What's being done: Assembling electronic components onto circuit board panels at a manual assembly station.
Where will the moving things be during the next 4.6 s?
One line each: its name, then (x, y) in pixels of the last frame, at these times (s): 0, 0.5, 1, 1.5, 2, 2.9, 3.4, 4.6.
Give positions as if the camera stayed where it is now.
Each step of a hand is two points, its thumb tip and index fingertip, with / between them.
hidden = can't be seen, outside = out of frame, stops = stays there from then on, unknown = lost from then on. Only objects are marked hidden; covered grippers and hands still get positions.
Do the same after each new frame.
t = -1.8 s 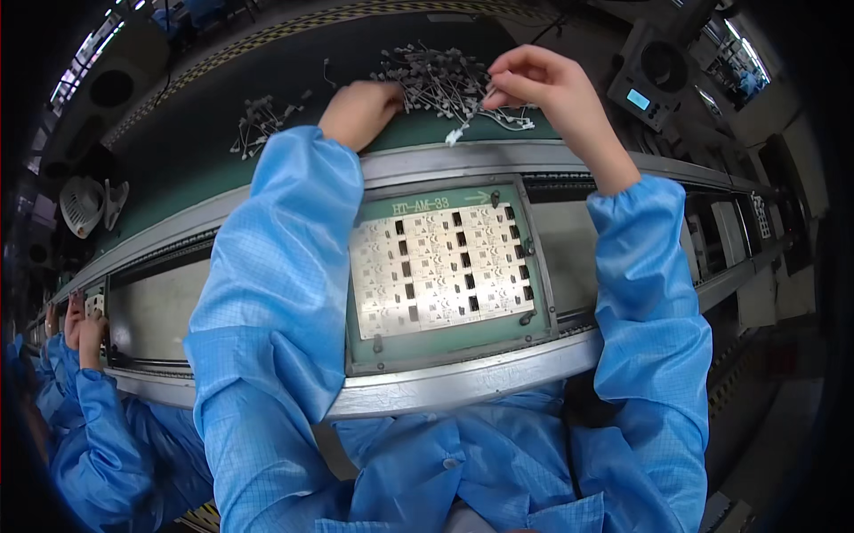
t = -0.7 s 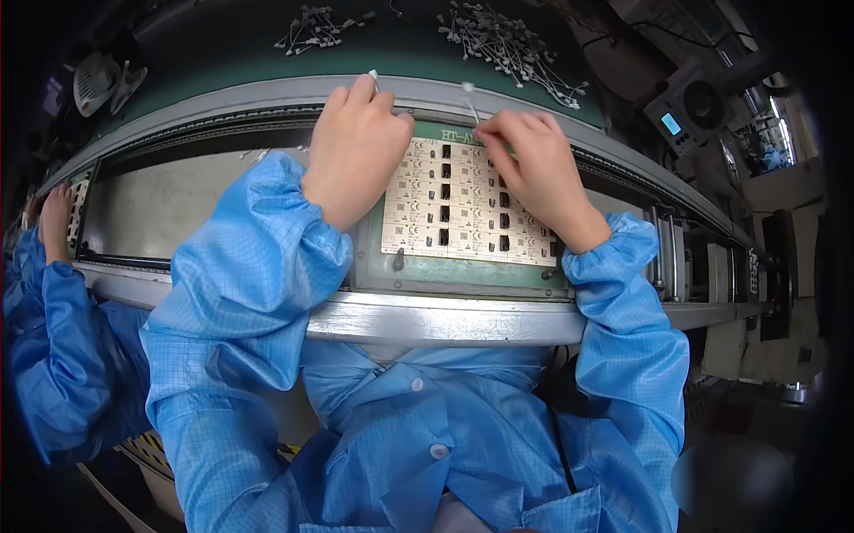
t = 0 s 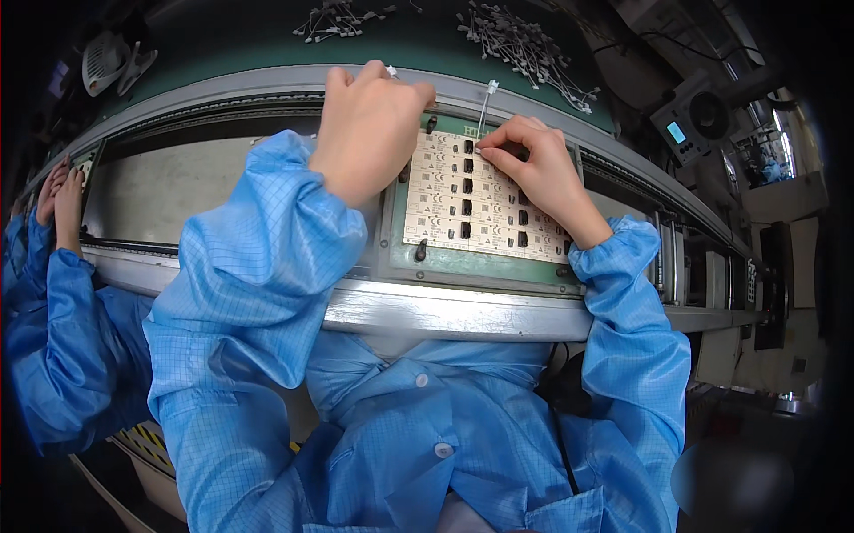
white wire with connector: (392, 73) (418, 91) (420, 101) (429, 105) (418, 101) stops
white wire with connector: hidden hidden hidden (570, 99) (549, 105) (515, 124) (516, 127) (527, 126)
white wire with connector: hidden hidden hidden hidden hidden hidden (475, 62) (411, 117)
left hand: (399, 117)/(417, 110) (401, 131)/(410, 129) (403, 142)/(406, 135) (403, 161)/(407, 149) (407, 84)/(398, 81) (462, 32)/(460, 24) (469, 65)/(466, 61) (390, 146)/(389, 146)
right hand: (488, 153)/(485, 148) (518, 121)/(512, 111) (543, 82)/(549, 76) (600, 119)/(595, 107) (551, 133)/(559, 127) (520, 162)/(523, 161) (529, 174)/(527, 171) (578, 121)/(573, 103)

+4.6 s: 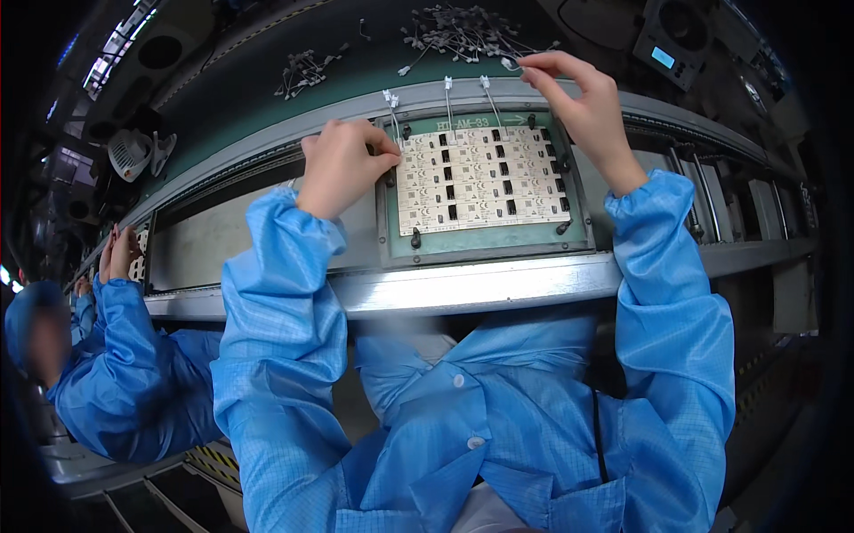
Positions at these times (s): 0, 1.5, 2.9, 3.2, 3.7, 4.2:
white wire with connector: (512, 65) (446, 113) (436, 121) stops
white wire with connector: hidden hidden (376, 59) (386, 113) (390, 116) (395, 138)
left hand: (387, 158)/(387, 158) (409, 43)/(404, 33) (386, 85)/(387, 73) (380, 124)/(375, 119) (387, 147)/(387, 138) (389, 176)/(388, 170)
right hand: (530, 74)/(519, 60) (481, 128)/(474, 120) (474, 161)/(467, 157) (543, 67)/(527, 57) (515, 59)/(512, 55) (514, 66)/(517, 58)

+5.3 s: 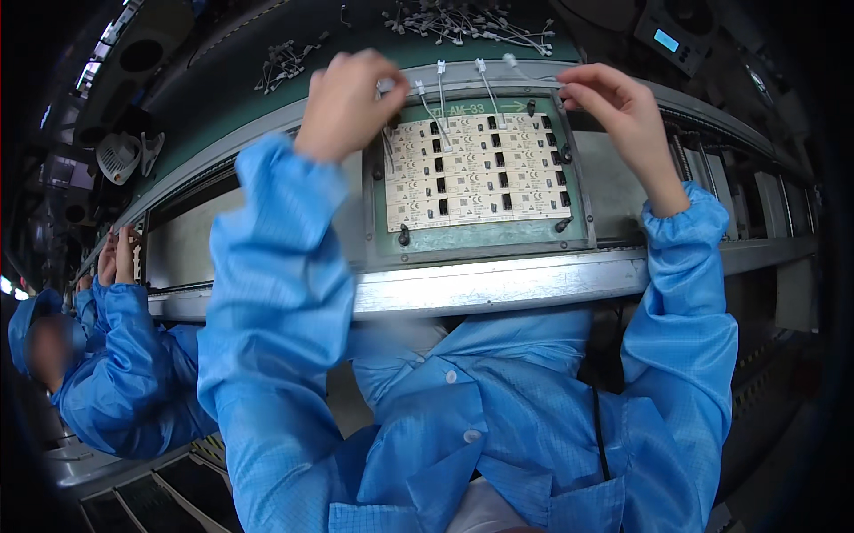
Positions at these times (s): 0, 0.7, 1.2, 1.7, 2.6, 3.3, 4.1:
white wire with connector: (532, 77) (490, 102) (491, 106) (492, 105) (495, 108) (495, 108) hidden
white wire with connector: hidden hidden (395, 38) (368, 43) (383, 64) (384, 87) (378, 149)
left hand: (398, 90)/(396, 89) (393, 11)/(393, 6) (362, 51)/(371, 43) (366, 74)/(362, 60) (392, 96)/(391, 89) (380, 134)/(376, 128) (374, 201)/(374, 193)
right hand: (571, 91)/(556, 75) (506, 135)/(505, 126) (519, 151)/(518, 146) (518, 143)/(518, 135) (519, 72)/(512, 68) (552, 26)/(558, 27) (532, 3)/outside

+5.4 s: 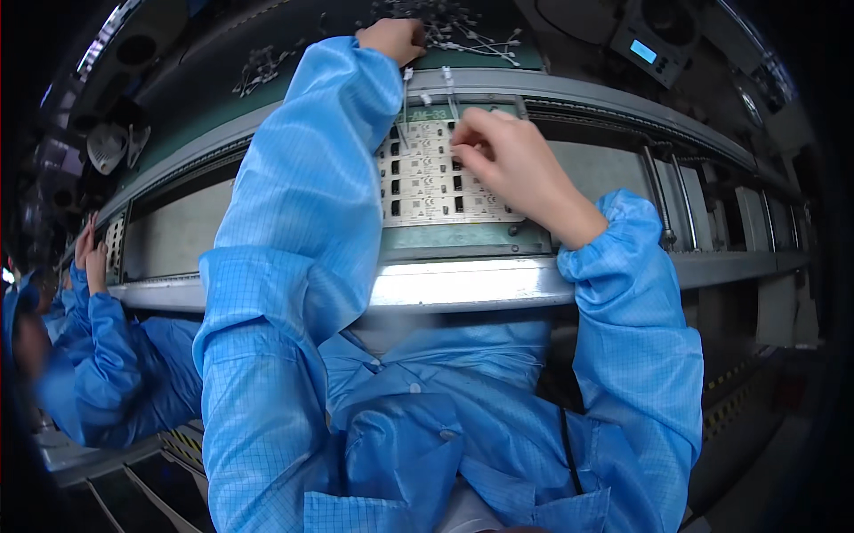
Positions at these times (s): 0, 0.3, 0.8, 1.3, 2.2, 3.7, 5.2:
white wire with connector: (442, 115) (460, 132) (456, 130) (451, 132) (451, 132) hidden hidden
white wire with connector: hidden hidden hidden hidden (508, 43) (457, 146) (460, 152)
white wire with connector: hidden hidden hidden hidden hidden (318, 105) (345, 182)
left hand: (417, 49)/(414, 41) (415, 48)/(408, 42) (358, 5)/(365, 3) (409, 159)/(405, 153) (393, 190)/(395, 181) (329, 118)/(330, 102) (336, 206)/(350, 191)
right hand: (459, 146)/(463, 139) (483, 167)/(486, 162) (484, 169)/(483, 167) (514, 63)/(521, 55) (519, 19)/(524, 26) (489, 194)/(487, 188) (458, 73)/(466, 64)

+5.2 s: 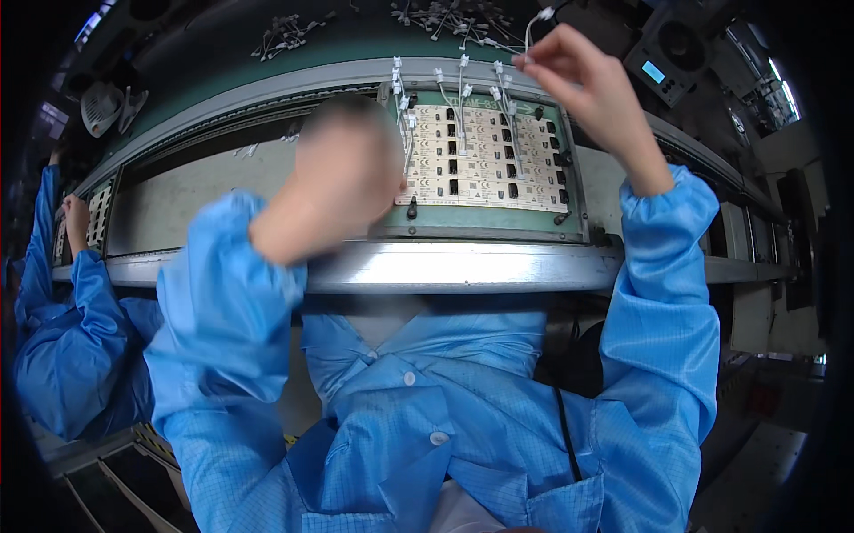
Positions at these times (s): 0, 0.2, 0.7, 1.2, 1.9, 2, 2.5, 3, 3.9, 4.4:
white wire with connector: (531, 28) (505, 62) (519, 151) stops
white wire with connector: hidden hidden hidden hidden (455, 124) (453, 118) (453, 120) (453, 128) (474, 134) (474, 134)
white wire with connector: hidden hidden hidden hidden hidden hidden hidden hidden (467, 141) (483, 150)
left hand: (381, 174)/(395, 162) (413, 38)/(418, 30) (435, 29)/(434, 27) (423, 1)/outside (445, 159)/(448, 154) (445, 158)/(445, 154) (443, 167)/(443, 163) (441, 169)/(444, 164) (386, 83)/(388, 76) (396, 102)/(403, 94)
right hand: (527, 67)/(531, 61) (513, 106)/(521, 97) (529, 199)/(531, 193) (530, 200)/(532, 195) (536, 54)/(532, 51) (532, 56)/(531, 52) (536, 46)/(544, 47) (541, 32)/(546, 31) (495, 179)/(490, 170) (495, 193)/(492, 187)

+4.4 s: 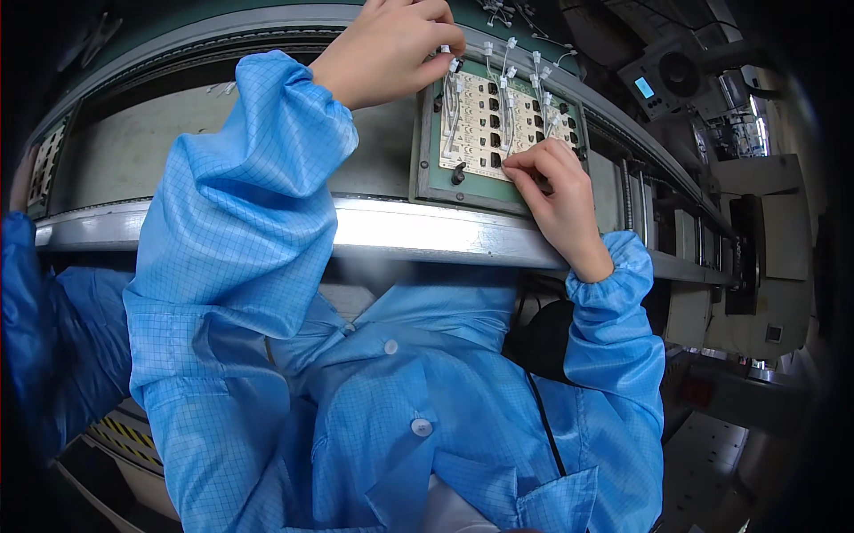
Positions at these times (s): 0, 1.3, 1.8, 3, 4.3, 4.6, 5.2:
white wire with connector: (511, 129) hidden hidden hidden (482, 126) stops
left hand: (445, 60)/(450, 54) (512, 68)/(508, 56) (524, 73)/(528, 60) (530, 72)/(532, 69) (464, 39)/(469, 37) (473, 53)/(471, 43) (482, 63)/(479, 51)
right hand: (514, 172)/(514, 166) (534, 69)/(513, 42) (548, 83)/(537, 79) (562, 95)/(547, 86) (550, 86)/(547, 87) (549, 85)/(544, 83) (557, 87)/(550, 84)

